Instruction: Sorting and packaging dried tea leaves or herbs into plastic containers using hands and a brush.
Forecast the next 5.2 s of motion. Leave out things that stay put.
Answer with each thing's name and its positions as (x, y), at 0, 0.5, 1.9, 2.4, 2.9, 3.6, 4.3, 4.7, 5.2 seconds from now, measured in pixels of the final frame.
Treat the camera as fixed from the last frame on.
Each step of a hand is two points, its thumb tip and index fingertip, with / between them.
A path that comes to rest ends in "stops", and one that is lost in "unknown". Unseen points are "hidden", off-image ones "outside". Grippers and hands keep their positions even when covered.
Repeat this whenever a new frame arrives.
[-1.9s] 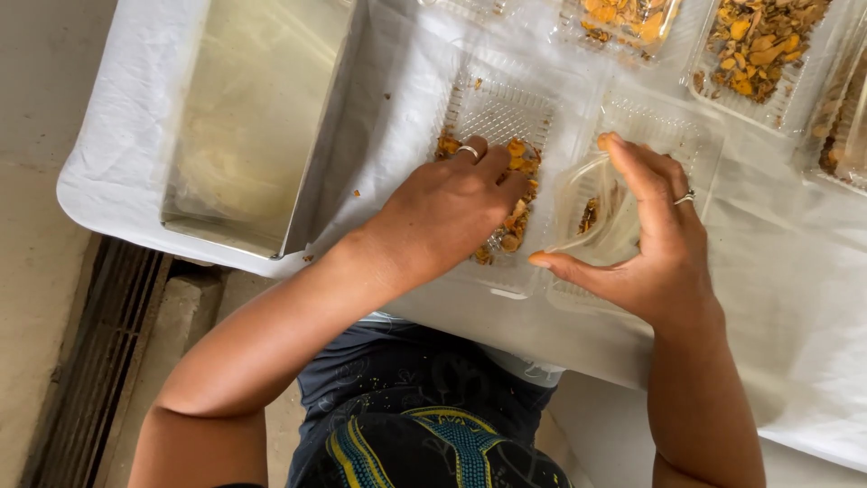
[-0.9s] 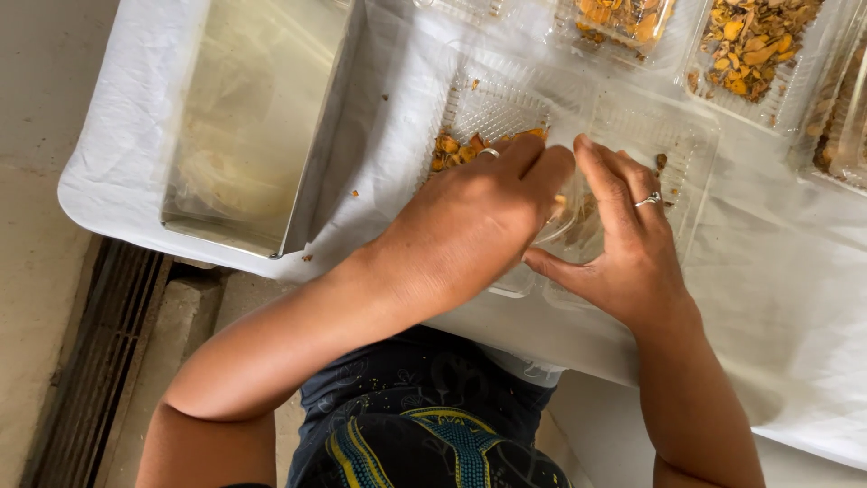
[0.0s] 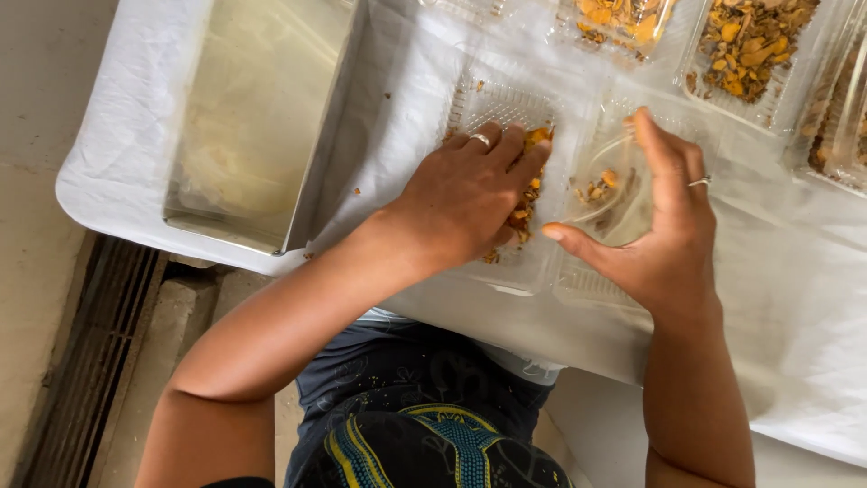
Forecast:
small clear plastic zip pouch: (606, 190) (588, 199) (577, 206) (602, 197) (589, 191) (562, 206) stops
bunch of dried orange herb slices: (528, 190) (523, 188) (552, 201) (504, 215) (514, 218) (503, 226) (550, 213) (546, 196) (530, 211)
left hand: (513, 240)/(543, 148) (506, 179)/(528, 161) (540, 199)/(570, 156) (506, 166)/(529, 132) (482, 205)/(493, 211) (461, 219)/(479, 222) (493, 218)/(531, 200) (530, 213)/(568, 161) (520, 209)/(543, 188)
right hand: (550, 233)/(648, 117) (534, 244)/(608, 131) (524, 228)/(602, 145) (546, 246)/(646, 128) (541, 237)/(626, 128) (523, 254)/(587, 146) (512, 254)/(575, 156) (522, 240)/(584, 154) (511, 241)/(581, 152)

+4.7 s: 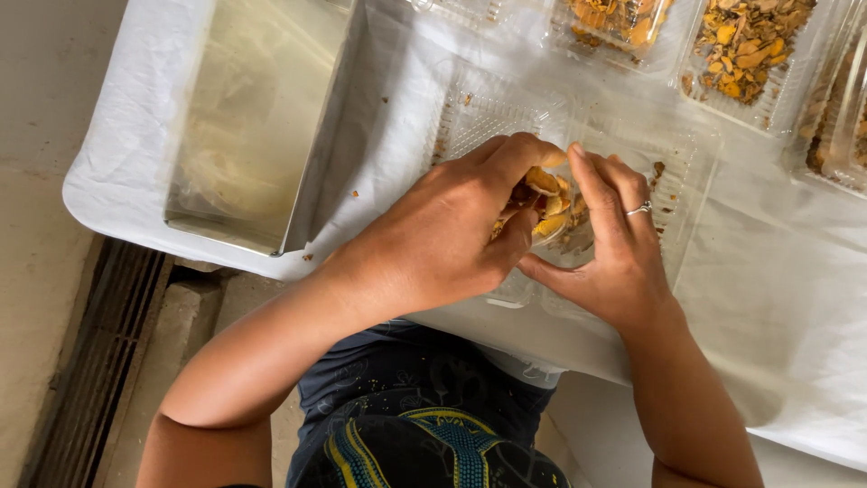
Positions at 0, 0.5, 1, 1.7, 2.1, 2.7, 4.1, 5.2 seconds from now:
small clear plastic zip pouch: (559, 211) (554, 211) (555, 207) (639, 208) (604, 227) (623, 234) (615, 210) (597, 248)
bunch of dried orange herb slices: (539, 197) (524, 212) (502, 212) (434, 205) (434, 205) (434, 205) (499, 236) (585, 242)
left hand: (523, 213)/(560, 161) (514, 210)/(536, 189) (529, 205)/(535, 190) (521, 251)/(528, 180) (609, 344)/(591, 232) (624, 291)/(619, 231) (473, 223)/(488, 210) (598, 265)/(619, 227)
right hand: (519, 241)/(578, 155) (508, 242)/(574, 153) (504, 244)/(581, 154) (587, 258)/(794, 155) (552, 248)/(733, 187) (555, 261)/(656, 190) (562, 280)/(634, 164) (543, 268)/(613, 209)

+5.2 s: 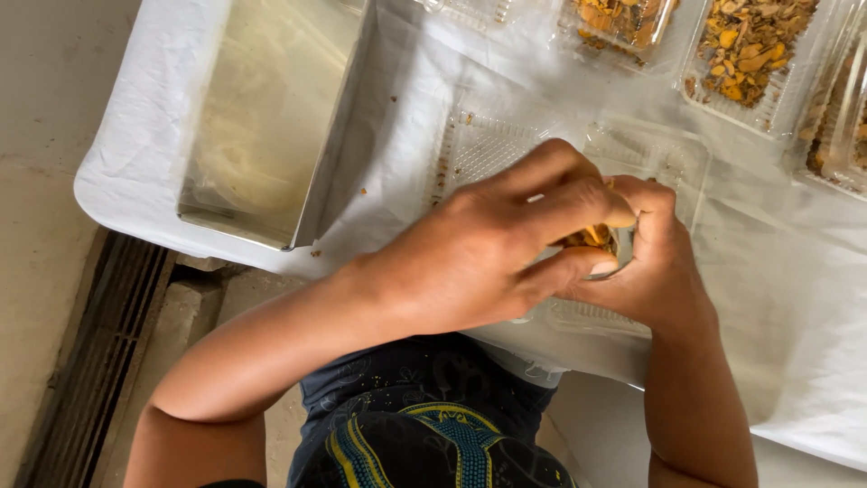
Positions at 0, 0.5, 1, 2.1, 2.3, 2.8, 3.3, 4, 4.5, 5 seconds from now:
small clear plastic zip pouch: (600, 244) (606, 227) (583, 219) (584, 231) (601, 238) (610, 247) (613, 236) (609, 215) (596, 215) (587, 218)
bunch of dried orange herb slices: (591, 235) (527, 241) (495, 244) (504, 267) (600, 234) (608, 247) (552, 251) (503, 254) (490, 257) (470, 250)
left hand: (604, 256)/(625, 219) (525, 220)/(580, 181) (441, 249)/(467, 202) (480, 260)/(496, 258) (570, 238)/(605, 217) (554, 259)/(626, 243) (510, 242)/(586, 242) (488, 235)/(492, 242) (449, 235)/(464, 237) (426, 264)/(437, 227)
right hand: (547, 264)/(616, 205) (555, 299)/(631, 180) (539, 285)/(601, 173) (534, 302)/(607, 180) (531, 274)/(607, 184) (539, 278)/(622, 183) (553, 304)/(636, 186) (556, 289)/(630, 166) (551, 288)/(616, 168) (546, 292)/(606, 170)

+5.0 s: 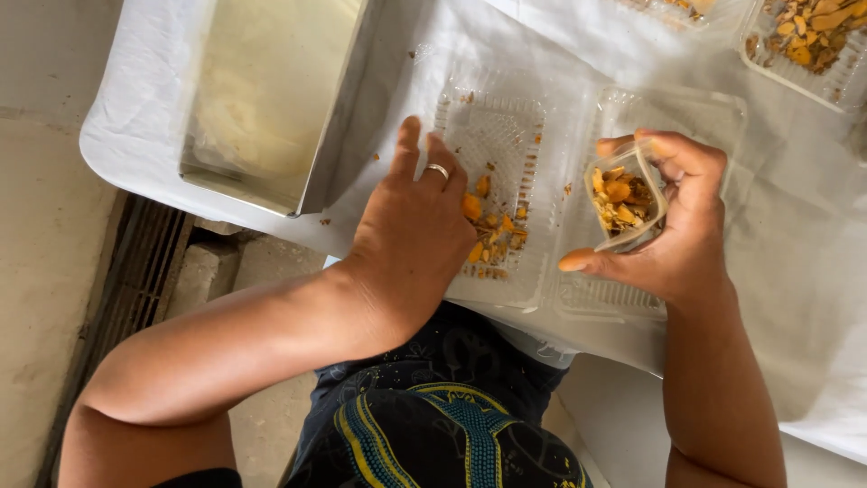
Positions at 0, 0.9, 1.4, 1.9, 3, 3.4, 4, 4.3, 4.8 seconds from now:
small clear plastic zip pouch: (625, 199) (604, 204) (620, 210) (625, 236) (639, 274) (615, 233) (603, 235) stops
red silicone brush with clear handle: hidden hidden hidden hidden hidden hidden hidden (450, 96) (394, 129)
open clear plastic clamshell container: (565, 195) (565, 195) (575, 213) (569, 225) (563, 215) stops
bunch of dried orange herb slices: (490, 228) (512, 238) hidden hidden hidden (491, 272) stops
left hand: (442, 240)/(456, 202) (483, 207)/(508, 171) (520, 265)/(520, 271) (491, 277)/(518, 248) (579, 242)/(641, 238) unknown
right hand: (571, 278)/(651, 146) (555, 281)/(627, 149) (582, 285)/(640, 154) (594, 311)/(630, 180) (579, 290)/(621, 199) (580, 314)/(626, 177) (572, 315)/(609, 181) (575, 312)/(609, 181) (576, 310)/(617, 179)

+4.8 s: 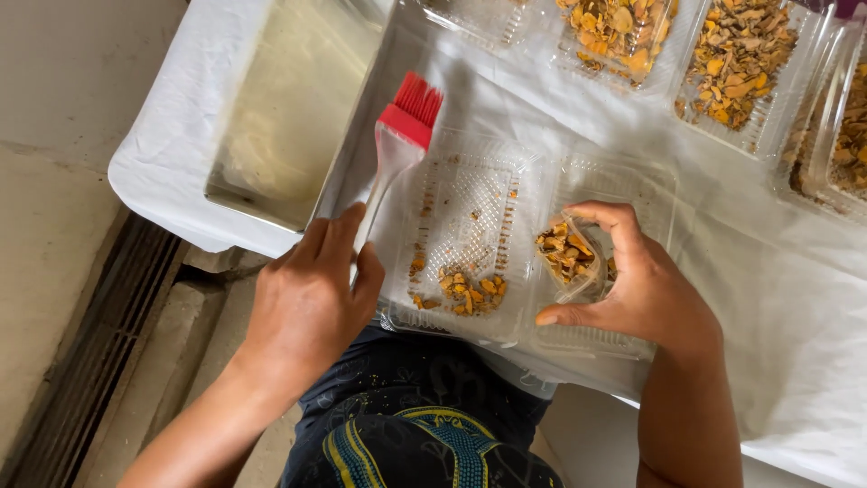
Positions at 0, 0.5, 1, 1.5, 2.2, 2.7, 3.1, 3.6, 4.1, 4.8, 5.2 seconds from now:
small clear plastic zip pouch: (570, 255) (570, 251) (574, 249) (576, 243) (573, 246) (571, 246) (571, 251) (604, 253) (595, 266) (603, 250) (589, 247)
red silicone brush with clear handle: (390, 165) (376, 154) (308, 96) (317, 152) stops
bunch of dried orange herb slices: (467, 290) (467, 290) (467, 290) (467, 290) (470, 296) (472, 300) (474, 299) (580, 262) (596, 262) (598, 249) (583, 246)
left hand: (357, 250)/(360, 209) (363, 233)/(357, 198) (275, 178)/(281, 140) (452, 285)/(473, 269) (504, 272)/(496, 285) (450, 286)/(484, 272) (448, 299)/(449, 310) (586, 276)/(609, 278) (589, 320)/(583, 258) (498, 230)/(516, 228) (421, 274)/(421, 273)
right hand: (548, 324)/(577, 210) (548, 322)/(578, 207) (554, 318)/(584, 206) (559, 311)/(587, 201) (551, 312)/(581, 201) (551, 311)/(580, 200) (551, 318)/(584, 206) (541, 306)/(605, 228) (542, 301)/(618, 222) (545, 302)/(632, 216) (535, 300)/(610, 215)

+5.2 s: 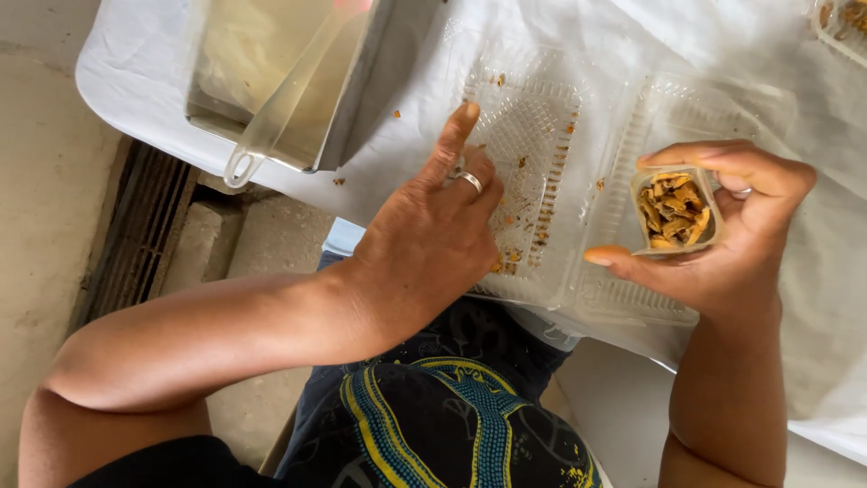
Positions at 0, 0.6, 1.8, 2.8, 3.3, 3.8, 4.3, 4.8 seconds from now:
small clear plastic zip pouch: (676, 210) (664, 210) (651, 208) (674, 229) (684, 225) (738, 213) (738, 235) (740, 299)
bunch of dried orange herb slices: (673, 210) (664, 210) (653, 207) (670, 223) (679, 217) (728, 212) (731, 244) (726, 303)
left hand: (448, 223)/(448, 221) (469, 197)/(469, 193) (495, 253)/(491, 266) (588, 228)/(629, 252) (655, 255)/(670, 216) (689, 270)/(747, 195) (704, 239)/(781, 200) (699, 242)/(691, 269)
right hand: (588, 268)/(720, 168) (581, 267)/(703, 168) (575, 268)/(682, 164) (577, 284)/(697, 176) (596, 267)/(725, 169) (783, 217)/(736, 163) (794, 238)/(770, 204) (837, 320)/(774, 255)

